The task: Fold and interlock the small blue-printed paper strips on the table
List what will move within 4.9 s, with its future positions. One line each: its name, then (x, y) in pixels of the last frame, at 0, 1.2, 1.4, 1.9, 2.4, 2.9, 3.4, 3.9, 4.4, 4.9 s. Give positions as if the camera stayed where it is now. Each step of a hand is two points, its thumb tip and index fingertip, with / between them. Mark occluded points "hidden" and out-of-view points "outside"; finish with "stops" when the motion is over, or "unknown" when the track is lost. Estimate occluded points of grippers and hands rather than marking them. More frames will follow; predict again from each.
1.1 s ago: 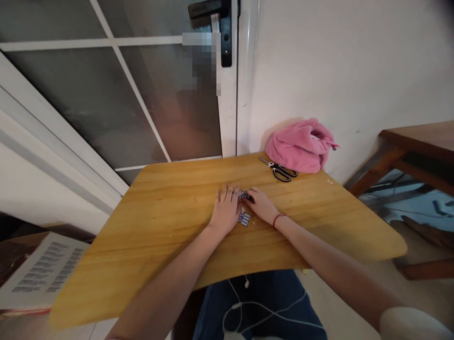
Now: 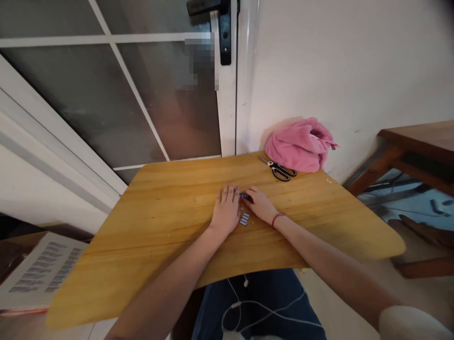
left hand: (239, 204)/(239, 188) (233, 201)/(236, 189) (230, 197)/(235, 191) (232, 196)/(237, 194) (228, 193)/(230, 193) (230, 194)/(232, 193) (232, 195)/(235, 192) (236, 204)/(242, 196) (236, 206)/(239, 194) (235, 200)/(230, 186)

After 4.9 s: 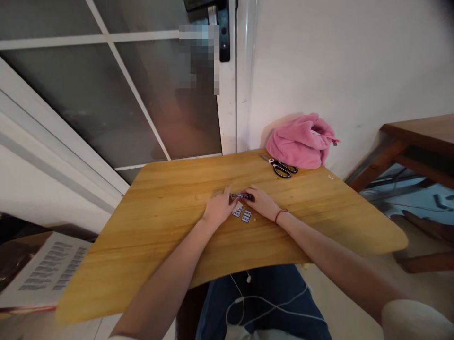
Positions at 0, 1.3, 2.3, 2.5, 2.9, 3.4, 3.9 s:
left hand: (237, 198)/(232, 184) (238, 198)/(236, 197) (240, 200)/(240, 198) stops
right hand: (244, 199)/(241, 197) (245, 198)/(241, 193) (244, 195)/(240, 195) (245, 195)/(241, 194) (245, 193)/(240, 193) (250, 186)/(246, 186) (251, 187)/(248, 188)

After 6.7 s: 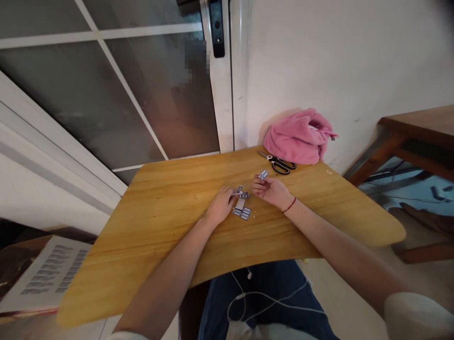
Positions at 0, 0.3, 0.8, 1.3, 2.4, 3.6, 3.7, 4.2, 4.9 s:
white-backed blue-printed paper strip: (263, 176) (264, 175) (263, 175) (257, 179) (247, 188) (243, 192) hidden hidden hidden
left hand: (238, 196)/(239, 197) (238, 196)/(239, 197) (240, 199)/(241, 196) (237, 195)/(238, 189) (242, 191)/(242, 191) (232, 185)/(232, 184) (234, 187)/(233, 186) (238, 192)/(237, 191) (240, 193)/(239, 192)
right hand: (258, 179)/(261, 177) (259, 180)/(259, 175) (259, 179)/(260, 176) (253, 183)/(253, 180) (248, 193)/(242, 184) (243, 194)/(242, 190) (244, 190)/(243, 189) (240, 194)/(239, 190) (241, 191)/(242, 194)

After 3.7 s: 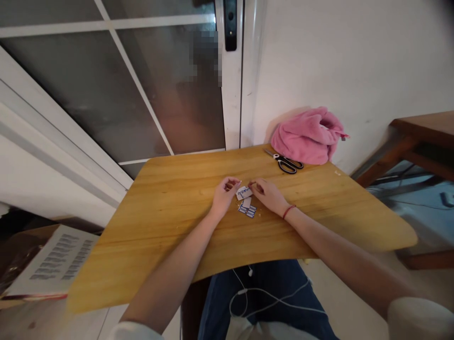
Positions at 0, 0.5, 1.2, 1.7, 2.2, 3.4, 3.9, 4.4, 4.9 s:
left hand: (241, 184)/(240, 183) (244, 189)/(243, 189) (247, 190)/(245, 190) (243, 187)/(241, 189) (244, 188)/(241, 190) (245, 188)/(243, 192) (244, 188)/(243, 192) (243, 187)/(242, 190) (245, 193)/(241, 184)
right hand: (250, 188)/(249, 187) (247, 192)/(245, 187) (248, 189)/(248, 192) (317, 171)/(316, 174) (346, 175)/(346, 173) (340, 177)/(339, 177) (343, 175)/(345, 178) (315, 160)/(320, 174) (296, 170)/(295, 175)

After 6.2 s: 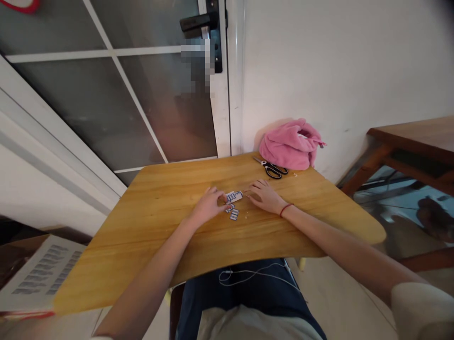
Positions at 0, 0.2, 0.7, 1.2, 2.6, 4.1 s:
small blue-printed paper strip: (234, 214) (234, 214) (234, 214) (235, 219) (237, 204) hidden
left hand: (229, 206)/(226, 202) (229, 212)/(226, 206) (227, 210)/(226, 207) (236, 211)/(236, 200) (233, 203)/(232, 195) (232, 202)/(234, 198)
right hand: (249, 197)/(245, 192) (244, 195)/(241, 190) (242, 187)/(240, 185) (244, 187)/(241, 186) (238, 200)/(238, 193) (237, 201)/(235, 196)

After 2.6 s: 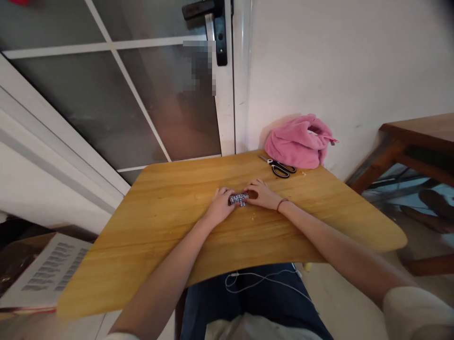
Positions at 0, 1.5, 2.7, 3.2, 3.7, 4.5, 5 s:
bunch of blue-printed paper strips: (239, 197) (241, 198) (240, 200) (245, 189) stops
left hand: (238, 204)/(237, 194) (237, 202)/(239, 198) (236, 203)/(238, 200) (228, 197)/(232, 194) (233, 210)/(234, 208) (219, 192)/(220, 187) (232, 202)/(234, 197)
right hand: (244, 200)/(243, 193) (242, 201)/(240, 196) (240, 203)/(239, 197) (245, 192)/(244, 187) stops

